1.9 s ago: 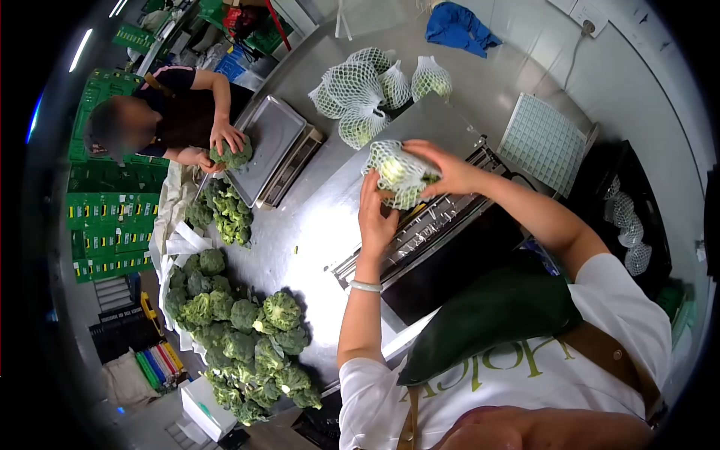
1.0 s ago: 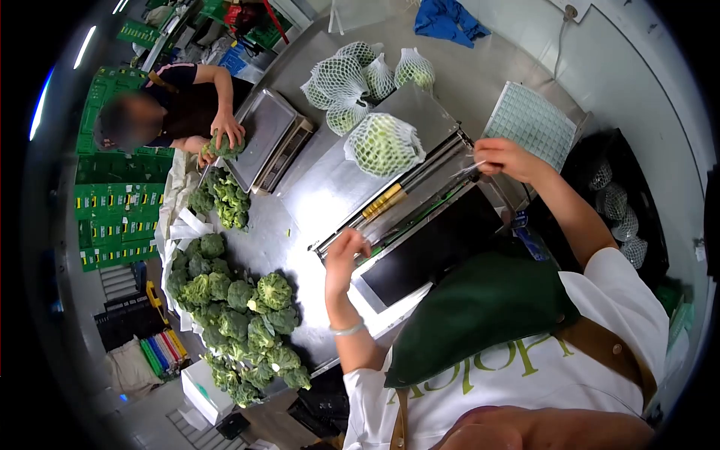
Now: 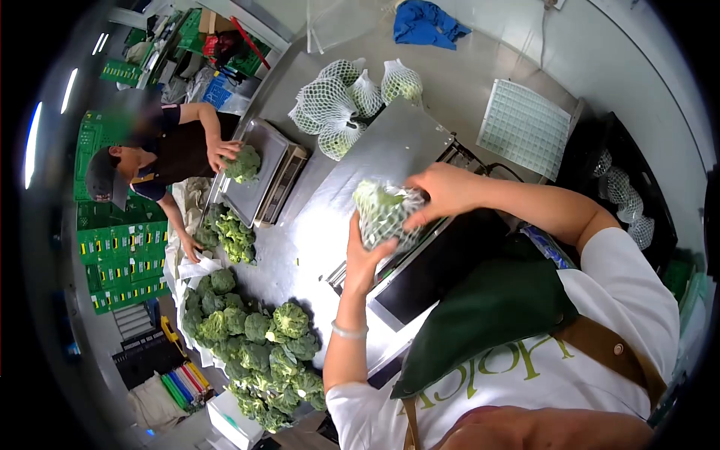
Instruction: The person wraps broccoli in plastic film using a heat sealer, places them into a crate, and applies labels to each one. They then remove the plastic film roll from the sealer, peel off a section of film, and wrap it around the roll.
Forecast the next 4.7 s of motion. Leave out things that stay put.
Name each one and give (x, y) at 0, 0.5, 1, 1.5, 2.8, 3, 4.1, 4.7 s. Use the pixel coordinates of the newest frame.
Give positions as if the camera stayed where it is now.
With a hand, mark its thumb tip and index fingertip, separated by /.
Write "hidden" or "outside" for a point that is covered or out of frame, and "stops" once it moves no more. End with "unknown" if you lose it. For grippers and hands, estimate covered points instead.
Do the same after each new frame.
broccoli in white foam net: (389, 214) (455, 260) (465, 263) (484, 327) (669, 278) (640, 281) (620, 268) (625, 263)
left hand: (396, 240)/(369, 206) (426, 289)/(435, 291) (427, 271)/(424, 275) (468, 280)/(471, 265) (637, 253)/(637, 244) (608, 274)/(622, 256) (592, 268)/(598, 251) (348, 98)/(311, 84)
right hand: (410, 229)/(417, 199) (467, 253)/(482, 247) (487, 222)/(494, 222) (500, 275)/(501, 286) (656, 286)/(667, 263) (628, 282)/(643, 264) (612, 280)/(629, 257) (570, 238)/(568, 218)

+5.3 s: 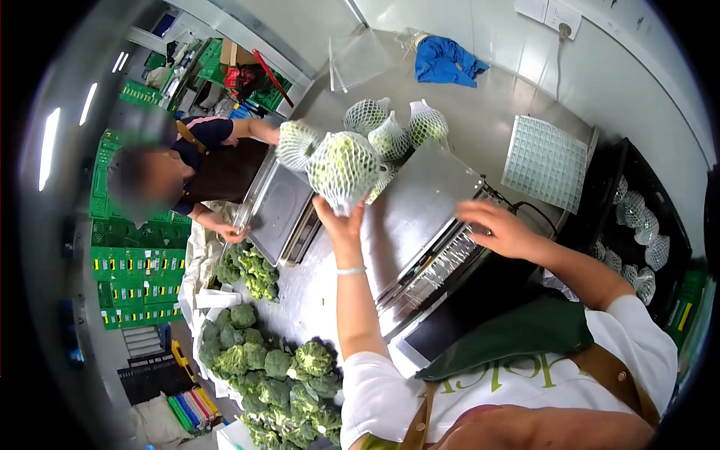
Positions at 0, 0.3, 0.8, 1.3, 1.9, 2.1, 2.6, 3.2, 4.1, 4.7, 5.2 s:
broccoli in white foam net: (343, 170) (393, 225) (413, 239) (413, 239) (411, 236) (412, 237) (477, 313) (495, 310) (545, 372) (642, 335) hidden
left hand: (321, 194)/(334, 172) (386, 253)/(360, 237) (381, 308)/(374, 303) (387, 337)/(389, 337) (411, 262)/(380, 230) (421, 268)/(390, 234) (448, 325)/(463, 322) (432, 327)/(437, 333) (522, 312)/(520, 302) (623, 280)/(617, 269) (670, 279)/(668, 278)
right hand: (472, 239)/(461, 214) (425, 242)/(408, 206) (482, 219)/(476, 196) (523, 215)/(525, 223) (429, 228)/(416, 199) (432, 244)/(415, 207) (492, 306)/(506, 303) (518, 258)/(529, 263) (553, 333)/(548, 331) (631, 325)/(626, 301) (678, 321)/(691, 313)

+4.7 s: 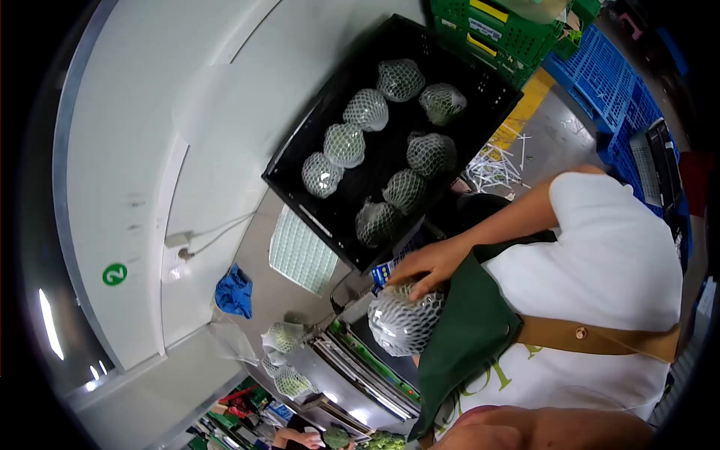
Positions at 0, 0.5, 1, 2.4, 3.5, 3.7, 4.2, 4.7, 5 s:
broccoli in white foam net: (443, 103) (443, 103) hidden (443, 127) (415, 175) stops
broccoli in white foam net: (405, 319) (453, 44) (447, 56) (460, 94) (395, 245) stops
broccoli in white foam net: (292, 382) (292, 382) (292, 382) (292, 382) (292, 382) (292, 382) (289, 389) (295, 395) (335, 398)
left hand: (347, 322)/(352, 295) (414, 96)/(415, 93) (462, 113)/(458, 93) (460, 138)/(452, 117) (374, 351)/(370, 342) (366, 420)/(361, 416) (330, 413)/(325, 410) (316, 414)/(309, 419) (342, 402)/(333, 408)
right hand: (411, 295)/(391, 280) (469, 91)/(464, 38) (464, 95)/(456, 51) (492, 120)/(472, 92) (390, 297)/(379, 297) (361, 363)/(353, 361) (292, 392)/(273, 390) (279, 400)/(285, 396) (318, 396)/(320, 383)

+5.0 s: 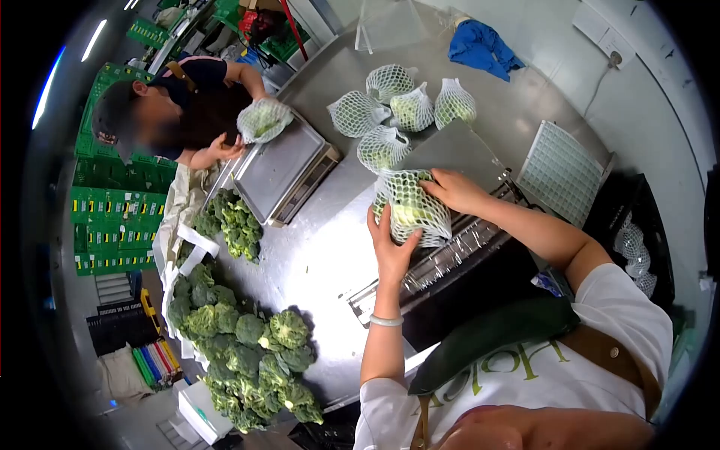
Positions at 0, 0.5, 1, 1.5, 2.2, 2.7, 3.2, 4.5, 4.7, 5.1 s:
broccoli in white foam net: (412, 207) (416, 218) (416, 218) (425, 220) (488, 323) (495, 309) (479, 304) (628, 353) (667, 328) (681, 333)
left hand: (417, 227)/(386, 202) (388, 288)/(381, 294) (321, 312)/(332, 313) (424, 252)/(386, 209) (458, 324)/(467, 321) (423, 322)/(436, 332) (468, 303)/(460, 300) (619, 324)/(614, 318) (653, 315)/(651, 306) (649, 311)/(661, 306)
right hand: (419, 181)/(428, 178) (504, 213)/(516, 202) (522, 186)/(515, 193) (436, 215)/(429, 183) (523, 324)/(522, 308) (535, 266)/(540, 287) (485, 285)/(489, 280) (632, 357)/(631, 335) (651, 347)/(671, 327) (663, 337)/(677, 335)

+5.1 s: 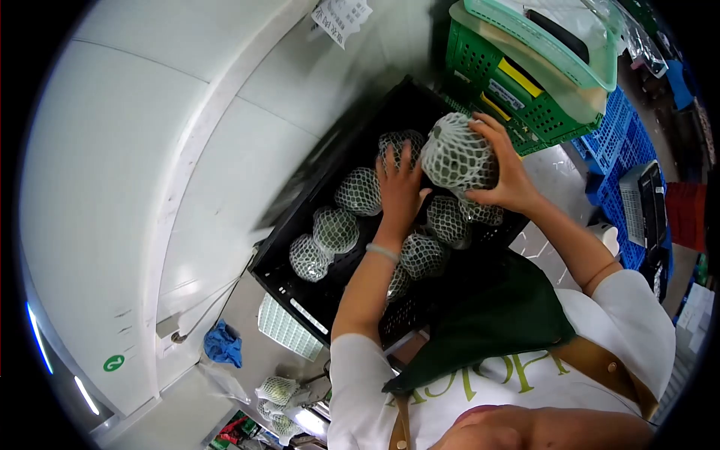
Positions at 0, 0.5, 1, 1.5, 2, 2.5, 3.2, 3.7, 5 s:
broccoli in white foam net: (459, 153) (424, 145) (414, 145) (412, 144) (413, 145) (412, 146) (428, 154) stops
strip of blue and white labels: hidden hidden hidden hidden hidden hidden (374, 348) (392, 384) (355, 370)
left hand: (429, 179)/(419, 149) (391, 172)/(404, 159) (381, 174)/(398, 165) (361, 228)/(341, 209) (371, 257)/(349, 240) (364, 307)/(344, 294) (383, 351)/(387, 337) (391, 389)/(390, 383) (360, 372)/(361, 367)
right hand: (468, 194)/(470, 126) (432, 171)/(410, 144) (426, 167)/(395, 141) (422, 163)/(393, 134) (422, 160)/(392, 138) (418, 177)/(396, 149) (467, 285)/(467, 274) (395, 385)/(385, 368) (376, 328)/(350, 312)

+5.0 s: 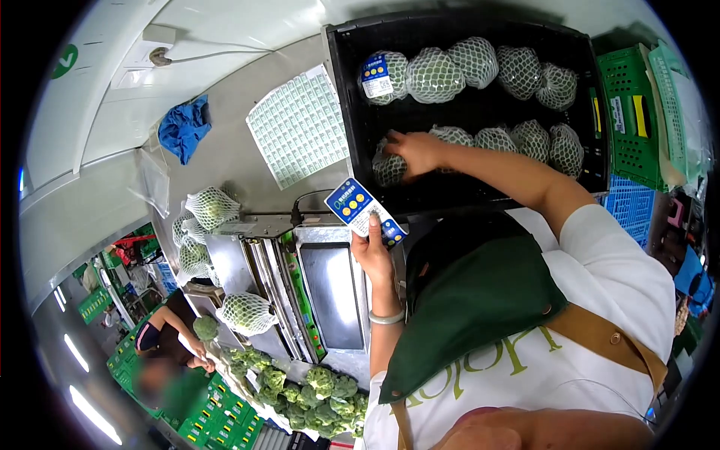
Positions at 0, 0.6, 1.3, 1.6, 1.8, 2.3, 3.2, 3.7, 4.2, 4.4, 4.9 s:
strip of blue and white labels: (364, 213) (364, 211) (433, 199) (438, 204) (429, 208) (466, 178) (499, 163) (520, 166) (515, 157) (543, 159) (549, 182)
blue and white label: (354, 206) (351, 204) (428, 197) (440, 196) (428, 75) stops
blue and white label: hidden hidden hidden hidden (423, 198) (455, 177) (489, 58) stops
blue and white label: hidden hidden hidden hidden hidden hidden (511, 148) (561, 141) (545, 65) (557, 68) (557, 68)
blue and white label: hidden hidden hidden hidden hidden hidden hidden hidden (515, 144) (543, 149) (593, 101)
left hand: (372, 219)/(373, 214) (368, 212)/(372, 210) (432, 212)/(420, 196) (441, 205)/(440, 202) (441, 213)/(439, 211) (469, 181)/(461, 171) (508, 172)/(503, 168) (527, 171)/(521, 168) (525, 171)/(518, 168) (536, 171)/(532, 163) (549, 186)/(543, 182)
right hand: (406, 184)/(386, 150) (405, 178)/(396, 157) (432, 197)/(438, 183) (441, 161)/(443, 152) (429, 72)/(431, 58) (469, 162)/(466, 153) (514, 111)/(505, 97) (547, 111)/(545, 104) (533, 75)/(532, 65) (562, 148)/(554, 133) (607, 108)/(607, 101)

